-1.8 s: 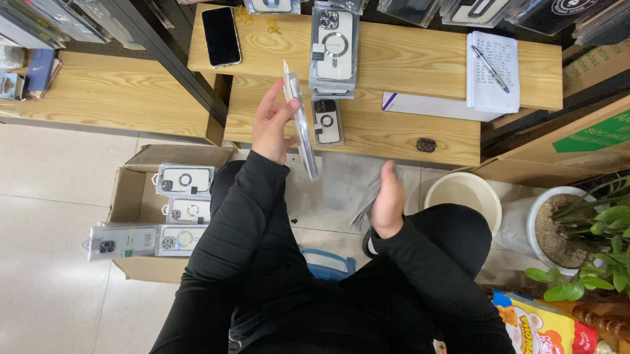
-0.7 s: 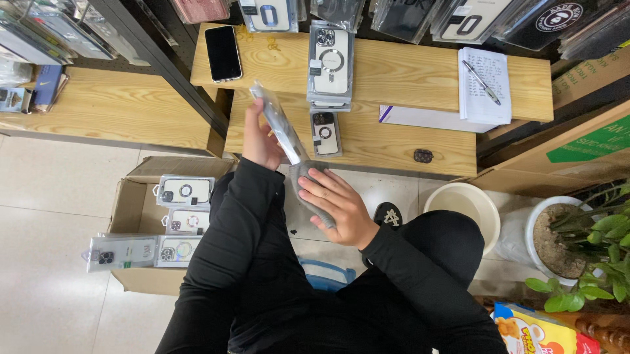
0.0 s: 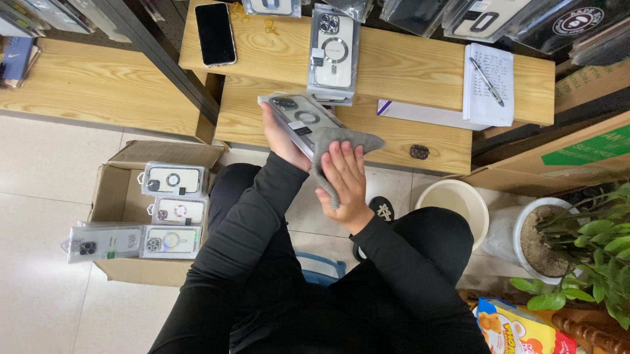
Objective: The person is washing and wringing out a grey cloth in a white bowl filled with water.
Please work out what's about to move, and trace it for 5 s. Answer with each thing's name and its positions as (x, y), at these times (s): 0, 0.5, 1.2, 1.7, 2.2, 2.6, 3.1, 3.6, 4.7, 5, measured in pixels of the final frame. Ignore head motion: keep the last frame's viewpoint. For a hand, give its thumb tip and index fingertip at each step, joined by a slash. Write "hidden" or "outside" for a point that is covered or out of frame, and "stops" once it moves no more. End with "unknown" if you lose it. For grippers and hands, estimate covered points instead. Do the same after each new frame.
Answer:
IRIS phone case package: (300, 120) (300, 124) (295, 129) (319, 135) (311, 127) (334, 163) (336, 206) (323, 149) (327, 174) (301, 146)
grey cloth: (340, 152) (356, 163) (349, 182) (378, 167) (325, 179) (390, 143) (366, 153) (319, 194) (349, 169) (327, 188)
white plastic hang tab: hidden hidden (228, 104) (268, 89) (299, 80) (341, 104) (332, 101) (323, 98) (335, 112) (289, 83)
left hand: (271, 106)/(302, 95) (250, 109)/(287, 97) (262, 150)/(282, 103) (283, 143)/(305, 100) (287, 101)/(319, 101) (312, 119)/(351, 116) (340, 151)/(356, 135) (282, 117)/(325, 100) (302, 126)/(343, 116) (258, 113)/(300, 88)
right hand: (318, 196)/(324, 158) (376, 160)/(372, 140) (369, 172)/(361, 149) (383, 145)/(369, 132) (325, 209)/(321, 180) (406, 168)/(401, 144) (335, 198)/(354, 147) (307, 245)/(292, 206) (341, 208)/(336, 169) (327, 228)/(314, 192)

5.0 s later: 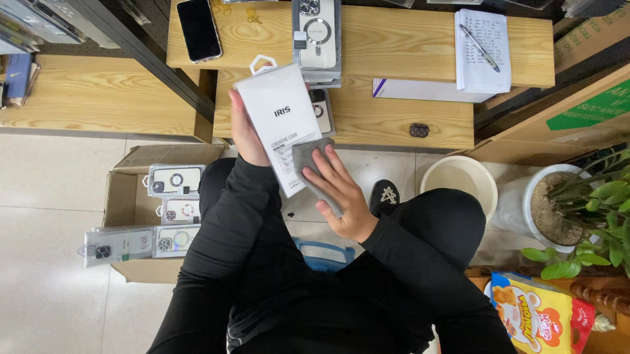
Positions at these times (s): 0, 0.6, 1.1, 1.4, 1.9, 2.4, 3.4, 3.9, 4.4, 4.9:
IRIS phone case package: (282, 128) (335, 171) (323, 201) (321, 143) (299, 132) (282, 132) (295, 128) (329, 149) (313, 133) (280, 121)
grey cloth: (315, 169) (366, 125) (341, 153) (315, 176) (308, 185) (322, 170) (335, 168) (364, 145) (317, 163) (357, 170)
white plastic hang tab: (263, 65) (313, 95) (346, 115) (321, 95) (289, 79) (270, 73) (272, 70) (293, 81) (309, 88) hidden
left hand: (234, 97)/(275, 69) (320, 132)/(341, 108) (314, 135)/(333, 107) (288, 111)/(312, 90) (261, 96)/(298, 77) (244, 91)/(282, 74) (252, 111)/(260, 67) (331, 144)/(320, 92) (279, 111)/(306, 91) (226, 96)/(260, 91)
right hand: (318, 208)/(303, 174) (364, 187)/(359, 128) (321, 205)/(313, 158) (306, 232)/(287, 192) (312, 235)/(289, 206) (332, 210)/(313, 184) (337, 170)/(329, 152) (385, 167)/(365, 121) (308, 220)/(288, 182) (381, 203)/(352, 157)

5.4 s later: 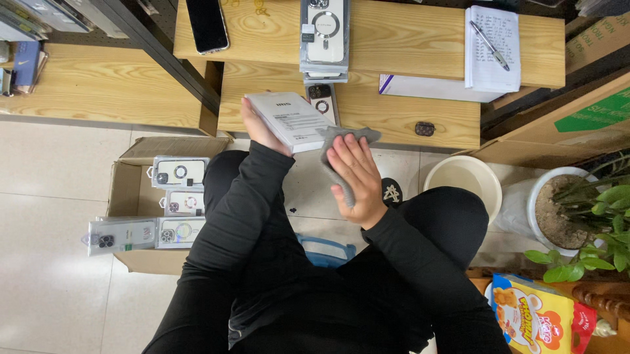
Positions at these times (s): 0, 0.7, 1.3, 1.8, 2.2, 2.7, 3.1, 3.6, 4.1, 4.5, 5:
IRIS phone case package: (289, 120) (309, 107) (321, 127) (331, 142) (332, 138) (334, 130) (333, 132) (338, 119) (327, 114) (330, 119) (318, 116)
grey cloth: (343, 152) (417, 48) (409, 56) stops
white plastic hang tab: hidden (297, 42) (327, 63) (355, 83) (359, 81) (358, 84) (362, 101) (366, 122) (398, 107) (390, 103) (383, 104)
left hand: (245, 95)/(266, 95) (269, 51)/(304, 50) (295, 66)/(337, 65) (334, 89)/(359, 99) (334, 84)/(365, 101) (337, 79)/(375, 70) (332, 118)/(366, 90) (320, 145)/(358, 89) (310, 106)/(339, 68) (318, 104)/(346, 76) (288, 69)/(317, 55)
right hand: (337, 194)/(328, 154) (444, 45)/(435, 51) (392, 81)/(400, 64) (367, 104)/(355, 101) (377, 97)/(366, 106) (387, 94)/(379, 96) (380, 98)/(369, 102) (372, 123)/(371, 123) (388, 116)/(394, 116) (388, 116)/(392, 112) (382, 115)/(391, 113)

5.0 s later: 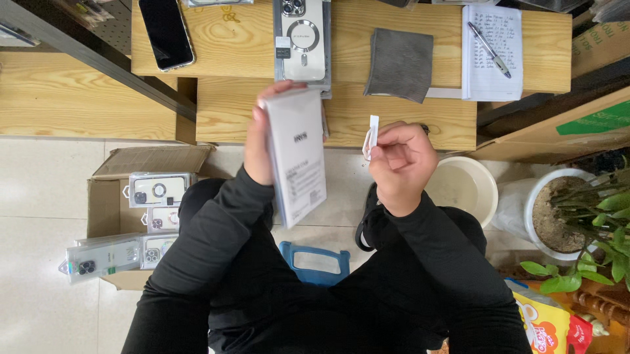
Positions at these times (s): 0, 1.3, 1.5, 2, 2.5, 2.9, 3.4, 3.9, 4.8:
IRIS phone case package: (297, 155) (254, 64) (256, 58) (247, 57) stops
grey cloth: (400, 65) (400, 65) (400, 65) (400, 65) (399, 67) (396, 128) (358, 156) (355, 156) (347, 166)
white plastic hang tab: (371, 138) (366, 102) (367, 101) (331, 115) (320, 111) (334, 129) (344, 142) (341, 130) (343, 138)
left hand: (257, 110)/(292, 85) (259, 36)/(244, 24) (250, 21)/(236, 14) (341, 136)/(336, 122) (331, 131)/(323, 116) (343, 155)/(337, 134) (347, 168)/(346, 152) (343, 159)/(343, 128) (348, 159)/(342, 139)
right hand: (370, 150)/(380, 148) (372, 116)/(371, 115) (372, 115)/(372, 113) (337, 137)/(338, 127) (403, 85)/(422, 89) (397, 127)/(401, 117) (344, 148)/(344, 139) (356, 139)/(363, 139) (346, 144)/(354, 143)

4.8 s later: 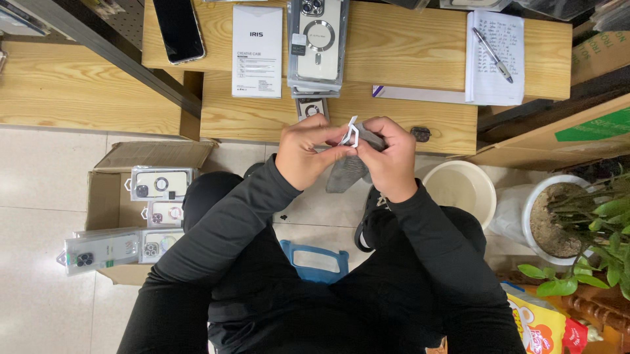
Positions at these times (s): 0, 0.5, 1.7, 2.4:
grey cloth: (352, 162) (355, 165) (373, 151) (370, 158)
left hand: (355, 154)/(350, 134) (355, 153)/(348, 130) (354, 151)/(361, 137) (361, 162)/(358, 147)
right hand: (353, 139)/(361, 139) (354, 142)/(366, 143) (373, 127)/(374, 115) (371, 138)/(365, 134)

